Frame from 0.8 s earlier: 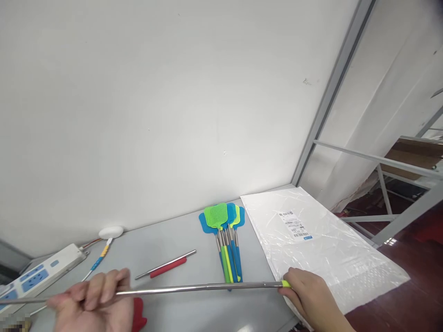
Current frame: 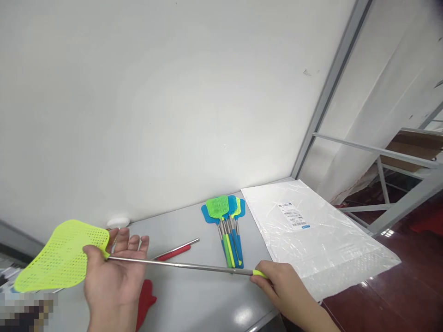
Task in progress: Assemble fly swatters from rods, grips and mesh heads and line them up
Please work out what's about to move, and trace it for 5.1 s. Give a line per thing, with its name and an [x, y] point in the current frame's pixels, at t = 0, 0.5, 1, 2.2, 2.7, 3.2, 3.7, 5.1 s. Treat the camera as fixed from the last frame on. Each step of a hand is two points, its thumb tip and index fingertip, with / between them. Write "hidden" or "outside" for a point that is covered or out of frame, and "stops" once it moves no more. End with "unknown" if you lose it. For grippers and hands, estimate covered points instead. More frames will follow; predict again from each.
neon yellow telescopic fly swatter: [149, 262] [162, 259] [183, 262] [216, 217] [212, 217] [215, 219] [183, 238] [183, 238]
telescopic metal rod: [173, 250] [173, 250] [173, 250] [173, 250] [173, 250] [173, 250] [173, 250] [180, 257]
red handle grip: [174, 253] [174, 253] [174, 253] [174, 253] [174, 253] [174, 253] [174, 253] [168, 282]
left hand: [88, 249]/[115, 234] [153, 235]/[170, 228] [194, 237]/[209, 237] [226, 253]/[230, 251] [228, 261]/[230, 252] [228, 259]/[231, 253] [197, 263]/[202, 259] [168, 281]/[173, 280]
right hand: [254, 274]/[262, 284] [234, 281]/[239, 292] [228, 273]/[233, 283] [239, 228]/[241, 228] [234, 228]/[235, 225] [233, 232]/[234, 227] [206, 240]/[206, 240] [185, 270]/[187, 270]

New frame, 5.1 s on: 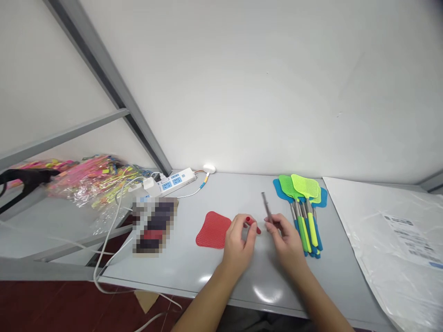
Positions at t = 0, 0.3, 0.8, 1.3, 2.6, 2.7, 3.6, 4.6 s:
telescopic metal rod: [268, 211] [314, 205] [291, 206] [274, 214] [271, 219] [271, 219] [269, 215] [287, 233]
red handle grip: [253, 225] [261, 229] [264, 233] [262, 234] hidden hidden [263, 235] [293, 250]
left hand: [254, 224]/[256, 225] [267, 233]/[269, 230] [268, 236]/[272, 235] [267, 235]/[270, 235] [265, 238]/[273, 238] [265, 238]/[273, 238] [262, 237]/[271, 236] [229, 227]/[229, 223]
right hand: [267, 223]/[266, 224] [300, 201]/[294, 215] [271, 203]/[271, 225] [261, 214]/[252, 216] [259, 208]/[259, 221] [258, 209]/[260, 222] [261, 212]/[258, 219] [284, 238]/[278, 239]

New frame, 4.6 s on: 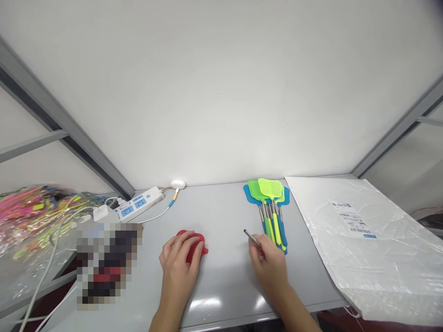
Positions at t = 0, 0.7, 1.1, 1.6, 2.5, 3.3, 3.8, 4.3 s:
red mesh swatter head: [190, 246] [190, 246] [190, 246] [190, 246] [194, 249] [202, 257] [208, 251] [214, 226]
telescopic metal rod: [253, 240] [274, 218] [274, 217] [267, 223] [222, 262] [229, 263] [228, 241] [244, 232]
red handle grip: [263, 255] [285, 235] [284, 235] [279, 242] [240, 269] [240, 262] [240, 258] [249, 251]
left hand: [199, 246]/[201, 241] [197, 243]/[200, 240] [197, 243]/[199, 239] [204, 245]/[200, 237] [197, 246]/[197, 235] [193, 241]/[188, 231] [199, 234]/[195, 225] [222, 237]/[230, 234]
right hand: [253, 245]/[248, 247] [277, 229]/[282, 235] [278, 231]/[283, 238] [268, 233]/[271, 236] [234, 266]/[233, 269] [230, 266]/[227, 263] [229, 251]/[230, 259] [237, 245]/[233, 248]

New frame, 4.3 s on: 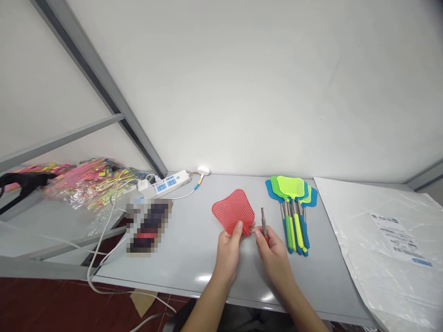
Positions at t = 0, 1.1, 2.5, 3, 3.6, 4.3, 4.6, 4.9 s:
red mesh swatter head: [234, 212] [209, 210] [207, 198] [200, 208] [171, 207] [166, 183] [153, 163] [146, 142]
telescopic metal rod: [264, 223] [239, 238] [232, 234] [230, 238] [219, 237] [224, 219] [228, 213] [221, 200]
red handle grip: [267, 242] hidden [253, 269] hidden hidden [310, 292] [345, 304] [334, 293]
left hand: [242, 223]/[249, 222] [223, 221]/[229, 220] [221, 213]/[231, 220] [216, 221]/[229, 224] [196, 218]/[205, 222] [208, 206]/[216, 212] [197, 190]/[206, 191] [227, 203]/[237, 213]
right hand: [256, 234]/[251, 235] [247, 250]/[242, 245] [234, 231]/[230, 249] [234, 245]/[232, 256] [237, 257]/[242, 268] [252, 244]/[259, 255] [273, 252]/[281, 265] [267, 242]/[277, 255]

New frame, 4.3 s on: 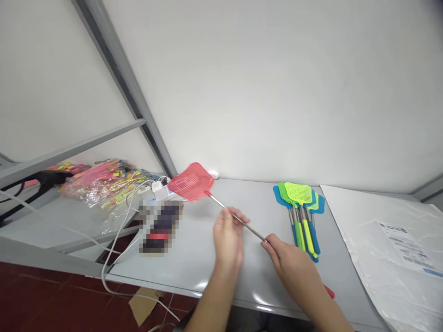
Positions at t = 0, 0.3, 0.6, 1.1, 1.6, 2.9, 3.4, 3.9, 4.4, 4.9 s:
red mesh swatter head: [191, 183] [179, 164] [175, 145] [148, 147] [152, 137] [177, 191] [241, 198] [263, 177] [305, 187] [307, 190]
telescopic metal rod: [239, 219] [243, 214] [237, 201] [232, 202] [237, 198] [292, 228] [280, 214] [286, 210] [313, 206] [312, 209]
red handle grip: [327, 290] [363, 303] [352, 292] [391, 288] [409, 294] hidden hidden [300, 231] [317, 220] [312, 223]
left hand: [225, 206]/[232, 212] [215, 190]/[222, 192] [244, 204]/[253, 214] [229, 199]/[245, 201] [230, 188]/[240, 198] [187, 192]/[198, 188] [258, 201]/[267, 203] [280, 190]/[290, 194] [300, 220]/[301, 214] [299, 220]/[299, 213]
right hand: [265, 245]/[273, 257] [286, 254]/[295, 267] [281, 244]/[290, 257] [302, 247]/[310, 257] [318, 253]/[323, 262] unknown

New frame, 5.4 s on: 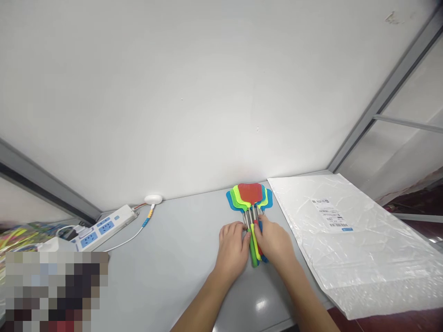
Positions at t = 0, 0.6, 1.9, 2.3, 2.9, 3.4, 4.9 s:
neon yellow telescopic fly swatter: [251, 217] [245, 211] hidden hidden [194, 219] [197, 223] [197, 223]
red mesh swatter head: [251, 193] [252, 194] [200, 217] [203, 221] [212, 227] [216, 226] [216, 226]
telescopic metal rod: [255, 213] [251, 214] hidden hidden [188, 226] [191, 229] [191, 229]
red handle grip: [258, 231] [239, 248] hidden hidden [161, 218] hidden [168, 220]
bunch of blue and green fly swatters: [252, 216] [247, 214] [190, 222] [188, 221] [194, 225] stops
left hand: [248, 233]/[250, 231] [250, 217]/[240, 219] [195, 233]/[191, 215] [194, 232]/[194, 211] [208, 227]/[200, 212] [205, 228]/[199, 204] [216, 252]/[215, 262]
right hand: [258, 223]/[259, 219] [243, 252]/[247, 226] [199, 228]/[196, 210] [203, 233]/[206, 208] [230, 208]/[230, 199] [232, 206]/[233, 201] [206, 235]/[210, 243]

